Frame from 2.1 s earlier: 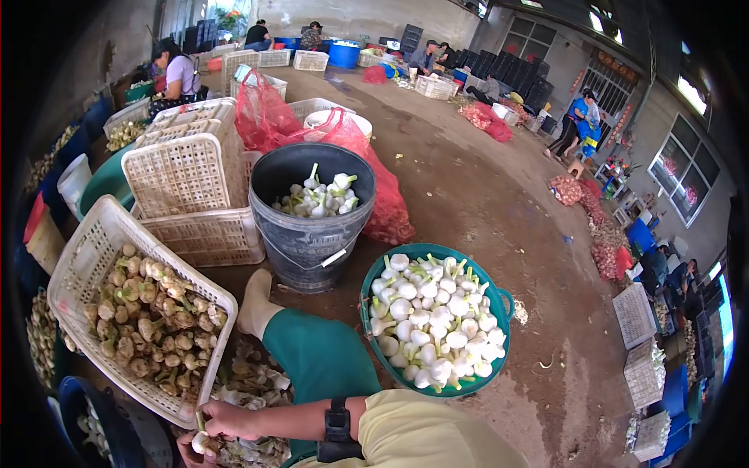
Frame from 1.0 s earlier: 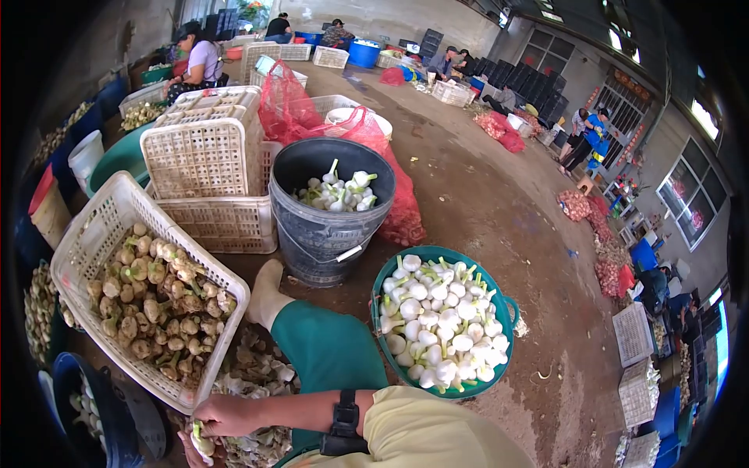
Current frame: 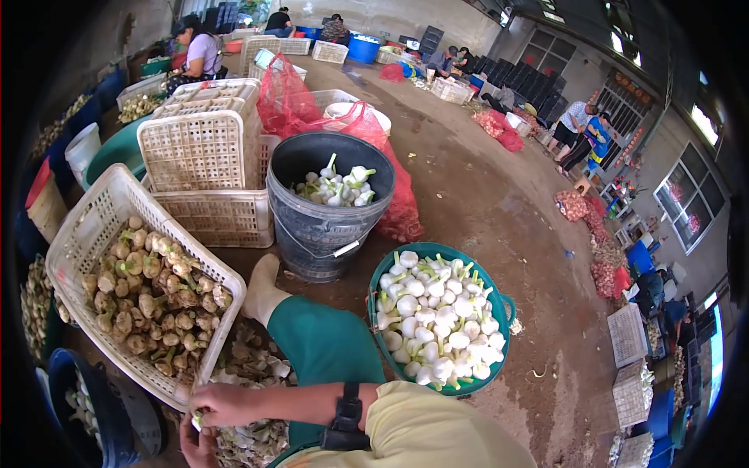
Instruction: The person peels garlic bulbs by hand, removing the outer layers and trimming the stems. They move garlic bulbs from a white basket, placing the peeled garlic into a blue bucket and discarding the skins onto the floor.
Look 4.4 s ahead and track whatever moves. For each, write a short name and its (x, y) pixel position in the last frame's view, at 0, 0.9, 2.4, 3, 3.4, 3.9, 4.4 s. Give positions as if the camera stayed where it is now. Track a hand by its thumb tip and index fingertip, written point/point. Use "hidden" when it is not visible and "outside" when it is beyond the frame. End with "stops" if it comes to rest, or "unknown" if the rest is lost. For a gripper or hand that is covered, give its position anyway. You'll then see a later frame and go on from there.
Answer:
garlic bulb with green stem: (199, 420) (196, 431) (188, 429) (185, 418) (183, 418) (184, 424) (174, 421)
left hand: (205, 427)/(195, 411) (209, 443)/(190, 417) (208, 437)/(178, 417) (192, 430)/(183, 416) (193, 436)/(169, 407) (194, 437)/(172, 411) (173, 434)/(170, 408)
right hand: (206, 419)/(201, 408) (203, 427)/(201, 420) (187, 417)/(188, 411) (183, 415)/(176, 410) (183, 407)/(180, 407) (193, 417)/(192, 414) (195, 404)/(180, 388)

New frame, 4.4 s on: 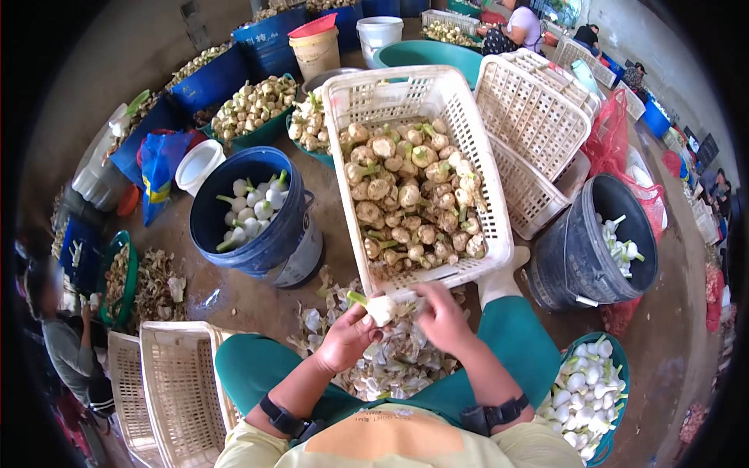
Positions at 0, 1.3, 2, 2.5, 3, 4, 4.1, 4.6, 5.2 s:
garlic bulb with green stem: hidden (372, 315) (372, 330) (366, 329) (359, 342) (351, 323) (381, 316) hidden hidden
left hand: (370, 319)/(381, 294) (376, 333)/(363, 303) (360, 325)/(366, 315) (357, 307)/(376, 318) (349, 318)/(385, 301) (340, 309)/(363, 288) (376, 321)/(363, 288) (371, 306)/(358, 283) (375, 320)/(361, 284)
right hand: (413, 313)/(414, 292) (385, 305)/(380, 291) (387, 326)/(382, 315) (384, 341)/(374, 327) (423, 334)/(395, 322) (391, 350)/(381, 323) (400, 301)/(387, 292) (450, 208)/(450, 196) (400, 291)/(401, 283)

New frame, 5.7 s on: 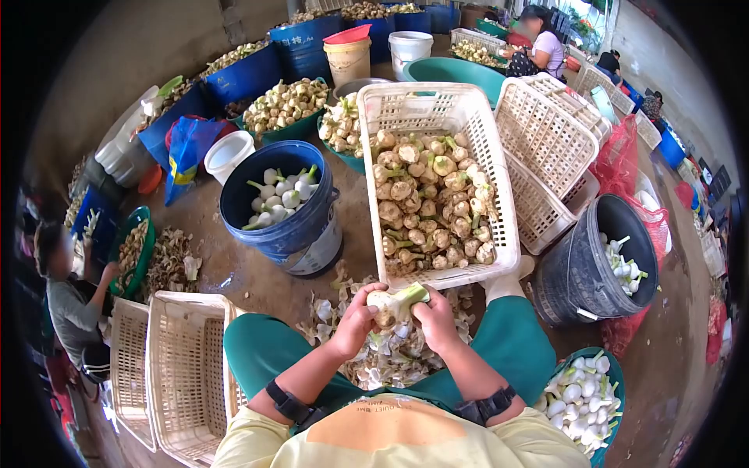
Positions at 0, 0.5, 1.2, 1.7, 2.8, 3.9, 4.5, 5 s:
garlic bulb with green stem: (387, 305) (391, 305) (394, 308) (371, 305) hidden hidden hidden hidden
left hand: (382, 318)/(383, 289) (394, 314)/(383, 285) (381, 297)/(388, 300) (352, 286)/(372, 292) (355, 253)/(340, 236) (364, 333)/(362, 309) (372, 332)/(366, 308) (375, 318)/(374, 291)
right hand: (410, 304)/(404, 288) (404, 311)/(405, 303) (433, 280)/(424, 275) (381, 328)/(375, 318) (396, 196)/(396, 180) (386, 317)/(380, 299) (382, 314)/(379, 305) (391, 299)/(390, 298)

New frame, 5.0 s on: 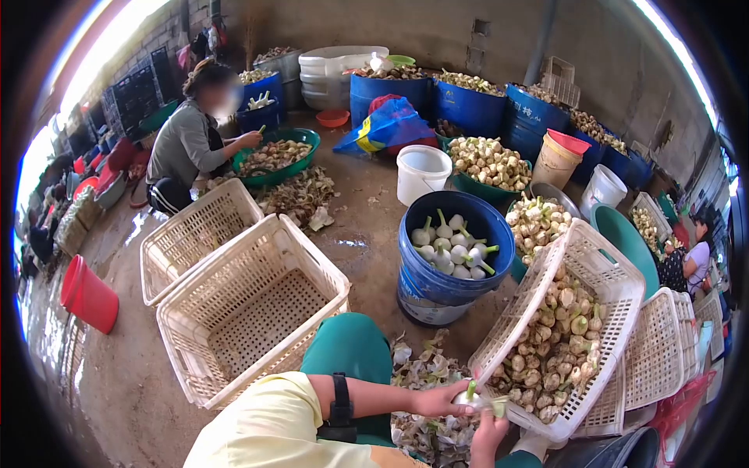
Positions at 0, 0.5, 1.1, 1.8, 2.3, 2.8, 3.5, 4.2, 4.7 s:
garlic bulb with green stem: (468, 401) (467, 403) (469, 412) (480, 405) (556, 277) hidden hidden hidden hidden
left hand: (472, 415)/(483, 393) (466, 417)/(477, 395) (469, 403)/(488, 400) (474, 392)/(474, 395) (460, 404)/(461, 399) (460, 404)/(457, 396) (454, 429)/(478, 411) (472, 395)/(480, 402) (475, 407)/(476, 398)
right hand: (487, 406)/(485, 404) (478, 409)/(479, 405) (492, 408)/(497, 409) (488, 407)/(495, 384) (581, 310)/(575, 306) (525, 340)/(531, 329) (473, 411)/(476, 403) (481, 416)/(486, 404) (491, 412)/(485, 402)

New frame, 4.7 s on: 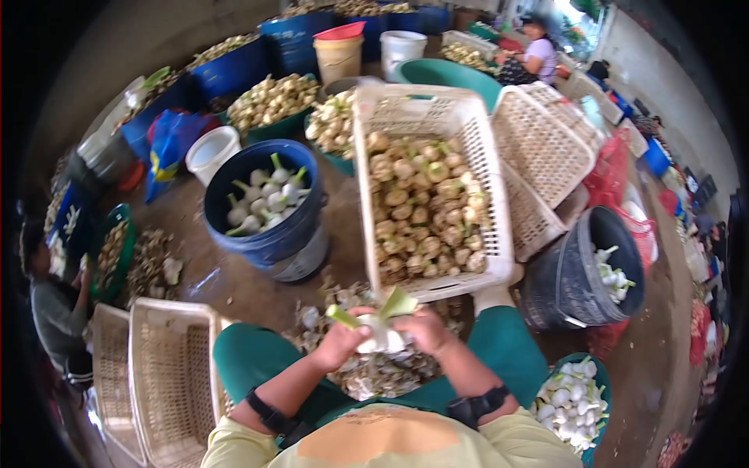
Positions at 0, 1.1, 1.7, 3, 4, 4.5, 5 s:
white plastic basket of unpeeled garlic: (431, 195) (431, 195) (431, 195) (431, 194) (443, 212) (428, 195) (428, 195)
garlic bulb with green stem: (372, 331) (359, 321) (353, 324) hidden hidden hidden hidden
left hand: (370, 328)/(373, 314) (373, 338)/(353, 297) (342, 304)/(367, 320) (320, 205)/(308, 180) (314, 205)/(307, 188) (311, 204)/(305, 188) (362, 264)/(361, 220)
right hand: (391, 319)/(379, 315) (383, 311)/(385, 304) (369, 333)/(370, 328) (404, 90)/(404, 84) (442, 108)/(443, 98) (405, 206)/(406, 203) (413, 266)/(415, 259)

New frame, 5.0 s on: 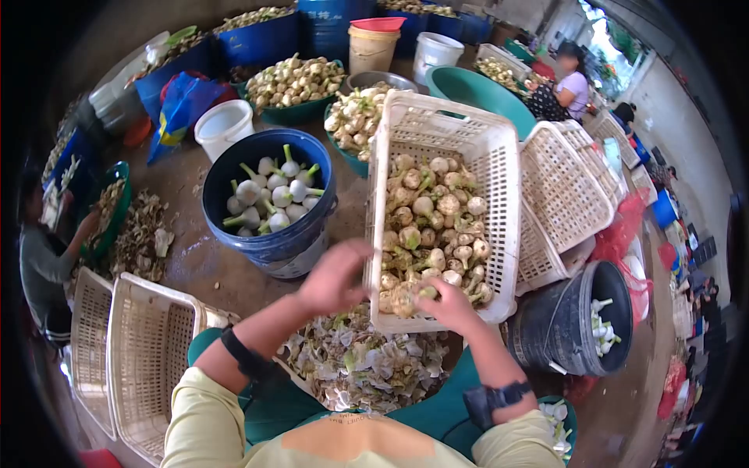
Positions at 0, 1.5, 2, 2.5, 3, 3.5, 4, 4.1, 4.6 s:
garlic bulb with green stem: (405, 300) (358, 378) (363, 373) (354, 383) (344, 327) hidden hidden hidden hidden
garlic bulb with green stem: hidden hidden hidden hidden hidden (393, 297) (377, 357) (373, 364) (372, 373)
left hand: (368, 295)/(375, 250) (359, 381)/(368, 372) (372, 381)/(368, 350) (349, 370)/(369, 340) (326, 300)/(344, 289) (362, 301)/(350, 267) (379, 380)/(396, 339) (373, 386)/(394, 350) (377, 390)/(371, 351)
right hand: (418, 304)/(421, 295) (371, 395)/(366, 388) (391, 378)/(398, 361) (385, 381)/(388, 374) (354, 378)/(349, 374) (394, 310)/(398, 290) (386, 355)/(384, 344) (382, 362)/(379, 352) (389, 375)/(380, 368)

